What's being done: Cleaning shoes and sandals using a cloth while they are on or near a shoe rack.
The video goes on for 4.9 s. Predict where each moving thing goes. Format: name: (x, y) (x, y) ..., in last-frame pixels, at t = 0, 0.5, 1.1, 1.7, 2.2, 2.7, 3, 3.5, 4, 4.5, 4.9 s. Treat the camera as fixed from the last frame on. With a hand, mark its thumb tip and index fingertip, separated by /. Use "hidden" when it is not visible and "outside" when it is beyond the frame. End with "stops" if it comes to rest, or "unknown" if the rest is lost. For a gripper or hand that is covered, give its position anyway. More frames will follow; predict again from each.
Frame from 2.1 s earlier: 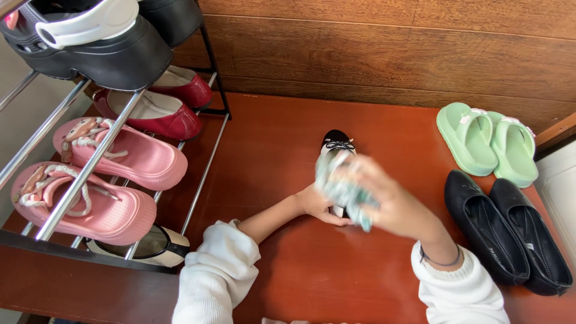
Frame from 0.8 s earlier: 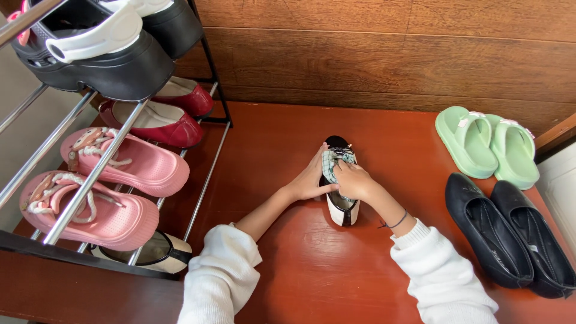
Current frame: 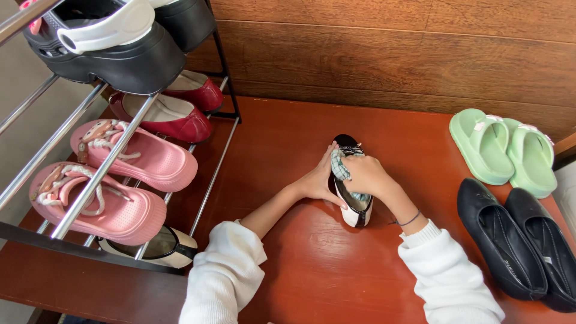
cream ballet flat with black toe: (351, 183) (351, 181) (351, 180) (352, 183) (353, 180) (351, 180) (351, 181) (351, 177) (340, 165) (347, 136) (374, 166)
green and white checked cloth: (347, 171) (354, 189) (355, 188) (341, 169) (347, 184) (352, 183) (356, 169) (409, 131) (350, 185) (358, 165) (431, 125)
left hand: (343, 209)/(337, 145) (342, 209)/(336, 143) (342, 207)/(338, 144) (343, 208)/(341, 146) (343, 208)/(338, 144) (341, 208)/(338, 144) (344, 207)/(342, 141) (378, 214)/(367, 195) (353, 172)/(361, 167) (327, 148)/(355, 161) (370, 215)/(363, 200)
right hand: (351, 179)/(344, 162) (347, 196)/(349, 191) (347, 195)/(354, 193) (358, 170)/(340, 162) (352, 198)/(344, 171) (346, 191)/(341, 178) (355, 171)/(346, 152) (433, 129)/(433, 144) (355, 199)/(332, 170) (353, 173)/(350, 147) (427, 126)/(444, 108)

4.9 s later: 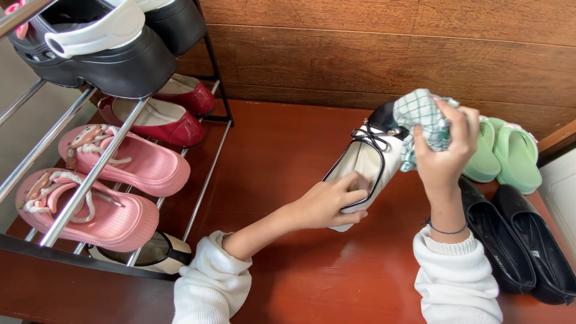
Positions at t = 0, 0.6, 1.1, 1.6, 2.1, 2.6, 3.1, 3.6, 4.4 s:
cream ballet flat with black toe: (366, 167) (339, 153) (348, 159) (354, 176) (335, 146) (346, 158) (356, 165) (318, 127) (310, 119)
green and white checked cloth: (421, 125) (361, 170) (378, 159) (435, 119) (360, 179) (388, 155) (456, 118) (327, 198) (342, 191)
left hand: (364, 216)/(356, 201) (340, 168)/(344, 147) (342, 182)/(351, 159) (337, 201)/(353, 177) (309, 156)/(323, 134) (326, 176)/(342, 150) (322, 181)/(345, 155) (284, 135)/(309, 129) (327, 152)/(317, 127)
right hand: (418, 127)/(434, 108) (355, 180)/(357, 159) (369, 166)/(380, 149) (431, 116)/(449, 111) (349, 181)/(360, 161) (382, 154)/(399, 135) (453, 115)/(477, 107) (313, 214)/(325, 198) (338, 199)/(337, 176)

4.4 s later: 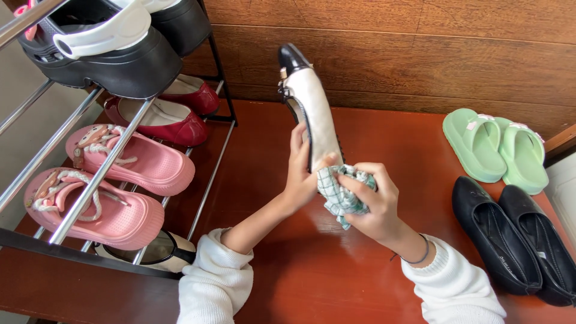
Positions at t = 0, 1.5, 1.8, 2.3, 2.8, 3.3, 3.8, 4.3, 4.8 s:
cream ballet flat with black toe: (313, 120) (348, 184) (346, 189) (349, 198) (351, 195) (345, 199) (344, 195) (350, 193) (344, 194)
green and white checked cloth: (345, 192) (370, 162) (367, 168) (360, 166) (325, 202) (347, 165) (361, 168) (378, 154) (396, 130)
left hand: (330, 152)/(321, 127) (341, 210)/(348, 197) (342, 218)/(350, 202) (343, 223)/(347, 206) (345, 226)/(344, 221) (343, 223)/(347, 206) (344, 224)/(344, 205) (359, 204)/(341, 194) (332, 180)/(332, 154)
right hand: (341, 199)/(340, 176) (360, 162)/(356, 143) (359, 166)/(352, 149) (349, 176)/(340, 155) (324, 213)/(307, 214) (349, 164)/(332, 149) (354, 164)/(349, 149) (373, 146)/(376, 133) (396, 116)/(404, 101)

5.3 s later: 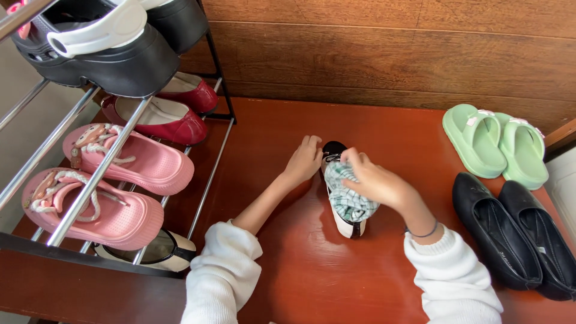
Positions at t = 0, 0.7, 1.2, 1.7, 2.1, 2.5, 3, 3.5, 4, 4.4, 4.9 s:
green and white checked cloth: (350, 192) (349, 177) (353, 175) (348, 176) (349, 172) (348, 170) (349, 168) (341, 188) (349, 175) (344, 200) (340, 186)
left hand: (320, 150)/(319, 140) (327, 152)/(329, 138) (328, 153)/(330, 139) (328, 153)/(330, 139) (327, 153)/(330, 139) (327, 153)/(330, 139) (333, 161)/(331, 140) stops
right hand: (342, 179)/(347, 161) (342, 195)/(336, 178) (340, 182)/(338, 170) (357, 203)/(336, 183) (352, 196)/(331, 174) (352, 197)/(332, 173) (342, 184)/(338, 181) (349, 207)/(337, 202) (343, 185)/(327, 167) (352, 208)/(334, 192) (357, 189)/(335, 169)

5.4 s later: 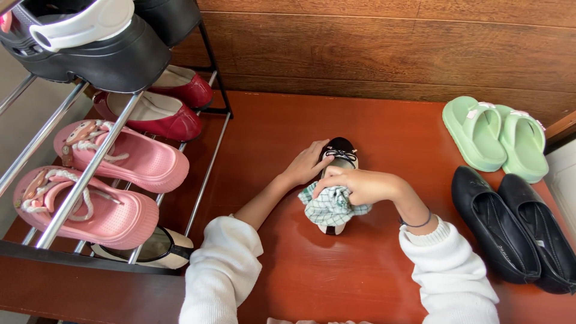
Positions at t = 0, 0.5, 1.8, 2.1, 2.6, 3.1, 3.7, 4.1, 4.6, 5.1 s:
cream ballet flat with black toe: (335, 186) (336, 186) (340, 161) (309, 144) (227, 167) (175, 200) (166, 209) (160, 212) (168, 205) (168, 205)
green and white checked cloth: (332, 203) (394, 163) (395, 172) stops
left hand: (332, 157)/(328, 139) (331, 157)/(328, 136) (314, 154)/(303, 133) (321, 160)/(321, 145) (323, 164)/(323, 146) (321, 162)/(321, 147) (321, 161)/(320, 147) (320, 161)/(320, 147) (323, 160)/(322, 138) (330, 161)/(330, 147)
right hand: (356, 200)/(314, 197) (396, 163)/(385, 140) (364, 194)/(351, 184) (342, 182)/(324, 169) (264, 193)/(239, 182) (204, 211)/(175, 205) (184, 225)/(154, 224) (184, 230)/(151, 217) (292, 161)/(277, 134) (445, 109)/(465, 91)

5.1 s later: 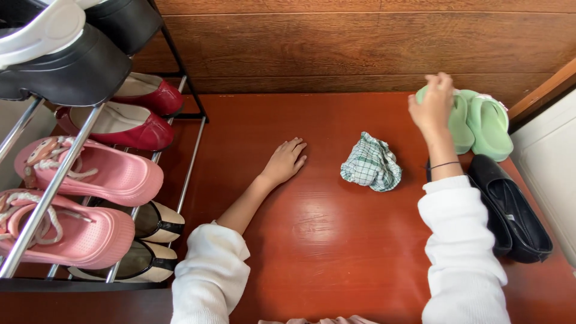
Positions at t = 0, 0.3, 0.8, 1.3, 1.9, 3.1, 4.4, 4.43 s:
green and white checked cloth: (371, 164) (371, 164) (371, 164) (371, 164) (371, 164) (354, 224) (337, 226) (338, 227)
mint green sandal: (453, 123) (453, 123) (453, 123) (453, 123) (437, 114) (295, 136) (277, 154) (277, 153)
mint green sandal: (488, 125) (488, 125) (488, 125) (488, 125) (486, 117) (340, 132) (322, 151) (322, 151)
left hand: (305, 157)/(303, 142) (303, 158)/(302, 144) (305, 156)/(311, 137) (312, 164)/(323, 149) (342, 195)/(352, 175) (329, 243)/(350, 227) (310, 137)/(288, 132) (308, 136)/(288, 132)
right hand: (410, 95)/(427, 76) (446, 117)/(450, 111) (452, 113)/(452, 102) (456, 108)/(491, 98) (455, 111)/(470, 107) (313, 127)/(328, 123) (334, 232)/(306, 211) (334, 228)/(307, 210)

